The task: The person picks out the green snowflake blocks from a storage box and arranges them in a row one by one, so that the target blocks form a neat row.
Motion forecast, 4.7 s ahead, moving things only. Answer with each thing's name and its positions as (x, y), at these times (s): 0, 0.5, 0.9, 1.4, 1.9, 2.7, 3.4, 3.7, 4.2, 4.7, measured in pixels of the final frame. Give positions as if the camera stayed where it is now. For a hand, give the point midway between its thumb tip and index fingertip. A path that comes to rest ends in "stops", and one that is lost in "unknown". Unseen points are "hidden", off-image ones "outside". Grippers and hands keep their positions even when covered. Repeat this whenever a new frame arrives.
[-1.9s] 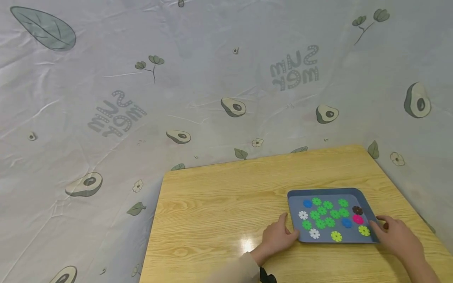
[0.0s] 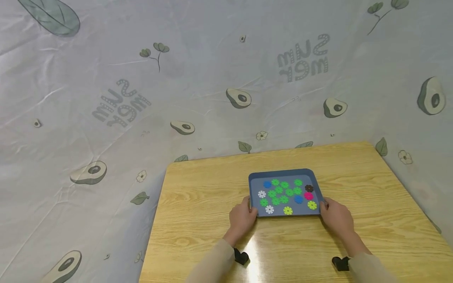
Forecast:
blue-gray plastic tray: (285, 193) (272, 188) (266, 184) stops
green snowflake block: (264, 203) (264, 203) (264, 203) (264, 203) (264, 203) (264, 203) (245, 190) (243, 190) (244, 199) (244, 214)
left hand: (256, 202) (244, 197) (239, 194) stops
right hand: (327, 201) (312, 194) (304, 190) (296, 182) (259, 189) (252, 193) (252, 191) (251, 189) (251, 199) (249, 214)

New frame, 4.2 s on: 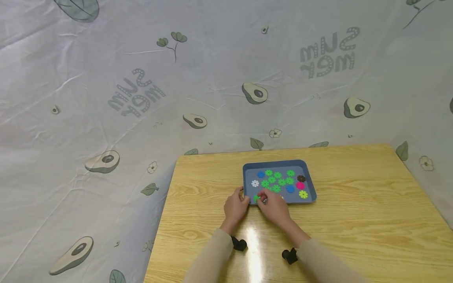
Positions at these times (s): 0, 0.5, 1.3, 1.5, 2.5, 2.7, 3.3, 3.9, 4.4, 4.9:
green snowflake block: (257, 198) (256, 213) stops
right hand: (262, 198) (260, 213) (260, 215) (260, 215) (267, 195) (271, 191) (281, 187) stops

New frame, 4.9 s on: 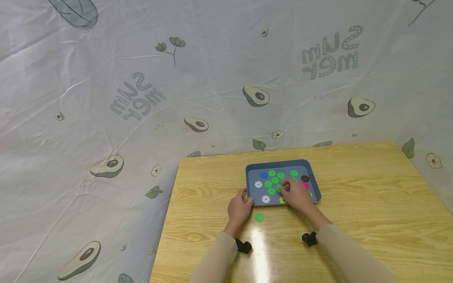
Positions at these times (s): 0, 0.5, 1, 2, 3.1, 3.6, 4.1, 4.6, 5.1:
green snowflake block: (280, 189) (275, 194) (268, 207) (268, 217) stops
right hand: (285, 187) (281, 193) (275, 206) (273, 216) (271, 212) (272, 202) (275, 194) stops

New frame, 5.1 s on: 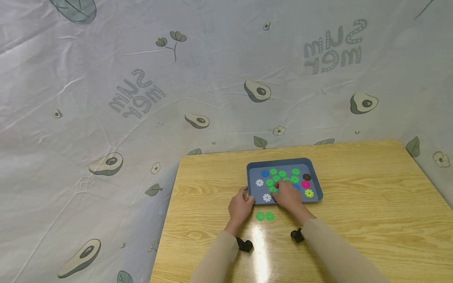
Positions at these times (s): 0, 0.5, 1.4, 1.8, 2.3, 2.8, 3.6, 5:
green snowflake block: (273, 189) (274, 189) (274, 193) (273, 197) (277, 209) (279, 213) stops
right hand: (277, 190) (279, 190) (278, 192) (278, 197) (283, 208) (285, 213) (285, 213) (278, 188)

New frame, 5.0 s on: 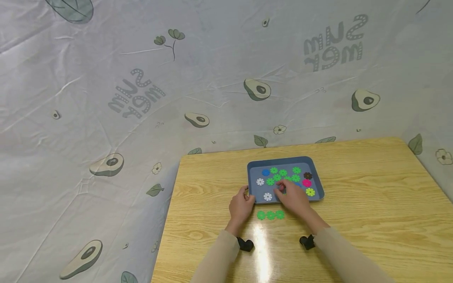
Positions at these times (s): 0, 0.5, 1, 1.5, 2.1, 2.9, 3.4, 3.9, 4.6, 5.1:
green snowflake block: (270, 182) (270, 182) (271, 181) (271, 182) (274, 182) (283, 188) (290, 199) (290, 209) (289, 212) (289, 212)
right hand: (279, 188) (276, 182) (274, 181) (275, 182) (278, 181) (287, 187) (295, 198) (294, 209) stops

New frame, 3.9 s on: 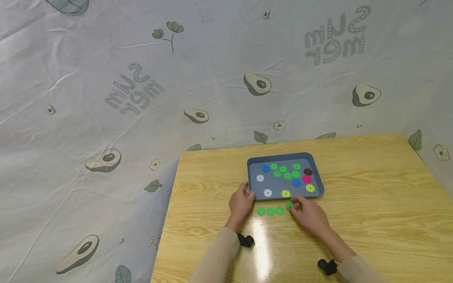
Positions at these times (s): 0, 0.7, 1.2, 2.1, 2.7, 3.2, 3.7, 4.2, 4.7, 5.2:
right hand: (294, 205) (294, 209) (294, 208) (291, 192) (289, 179) (291, 175) stops

